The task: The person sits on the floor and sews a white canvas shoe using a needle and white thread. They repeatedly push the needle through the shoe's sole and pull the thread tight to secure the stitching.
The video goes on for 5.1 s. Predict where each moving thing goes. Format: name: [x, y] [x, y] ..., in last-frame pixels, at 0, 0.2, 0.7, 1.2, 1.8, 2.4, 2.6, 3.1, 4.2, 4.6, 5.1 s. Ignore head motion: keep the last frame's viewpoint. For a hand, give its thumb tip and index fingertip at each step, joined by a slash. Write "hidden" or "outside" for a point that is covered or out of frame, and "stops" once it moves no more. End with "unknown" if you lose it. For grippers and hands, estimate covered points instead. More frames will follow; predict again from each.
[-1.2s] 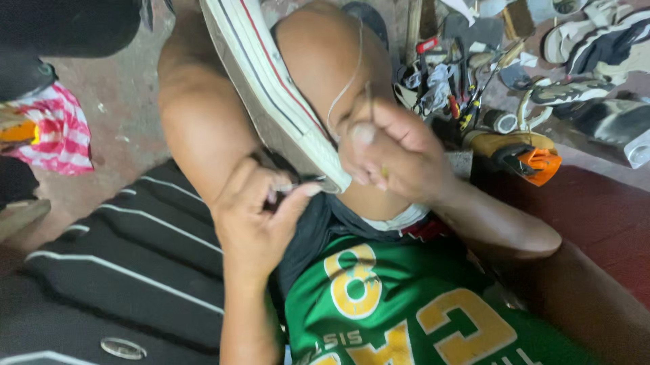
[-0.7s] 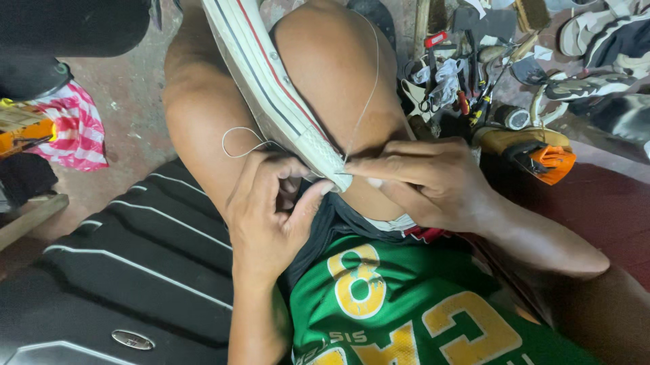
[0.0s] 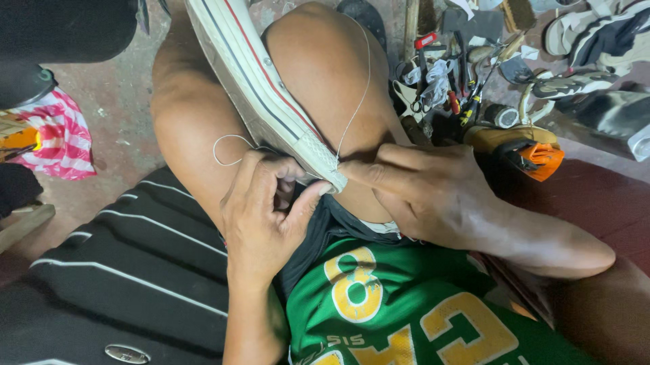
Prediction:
white canvas shoe: [259, 86] [253, 87] [250, 95] [243, 98] [271, 97] [288, 84] [287, 102] [281, 91] [274, 90] [263, 91] [269, 82]
wooden-handled sewing awl: [371, 182] [370, 182] [382, 158] [365, 151] [384, 146] [401, 144] [391, 164] [357, 171] [357, 158] [382, 133] [409, 161]
white thread: [353, 114] [351, 117] [342, 130] [305, 174] [310, 182] [330, 174] [309, 205] [324, 185] [356, 138] [355, 140] [357, 152]
left hand: [330, 181]/[296, 173] [330, 185]/[294, 174] [323, 181]/[288, 167] [318, 181]/[284, 156] [216, 188]/[177, 181] [305, 200]/[301, 203] [238, 237]/[250, 238] [301, 183]/[307, 170] [316, 179]/[301, 172] [343, 173]/[277, 156] [358, 177]/[342, 172]
right hand: [378, 183]/[346, 164] [380, 188]/[353, 163] [367, 160]/[348, 153] [346, 159]/[338, 155] [356, 154]/[368, 147] [372, 155]/[383, 149] [362, 172]/[364, 165] [361, 176]/[357, 165] [348, 175]/[379, 156] [376, 140]/[420, 132] [382, 168]/[426, 155]

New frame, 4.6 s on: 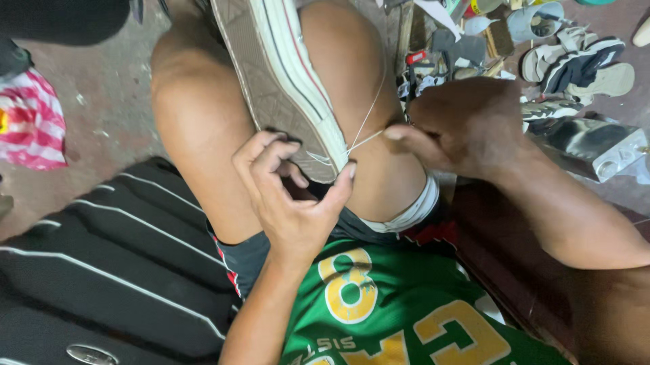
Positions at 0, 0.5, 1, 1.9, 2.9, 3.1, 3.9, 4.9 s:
white canvas shoe: [279, 76] [295, 63] [287, 72] [289, 72] [279, 75] [283, 74] [283, 73] [281, 87]
wooden-handled sewing awl: [388, 131] [415, 158] [383, 163] hidden hidden [381, 168] hidden [359, 158]
white thread: [361, 137] [369, 144] [353, 165] [391, 185] [363, 192] [360, 192] [361, 192] [333, 172]
left hand: [350, 167]/[289, 143] [369, 169]/[359, 160] [332, 193]/[327, 163] [359, 190]/[373, 144] [368, 196]/[325, 115] [366, 201]/[322, 120] [366, 195]/[315, 110] [300, 187]/[288, 179]
right hand: [383, 137]/[424, 133] [390, 164]/[432, 153] [370, 180]/[369, 168] [420, 187]/[422, 188] [359, 179]/[363, 146] [358, 163]/[362, 158] [383, 180]/[366, 150] [326, 185]/[325, 148]

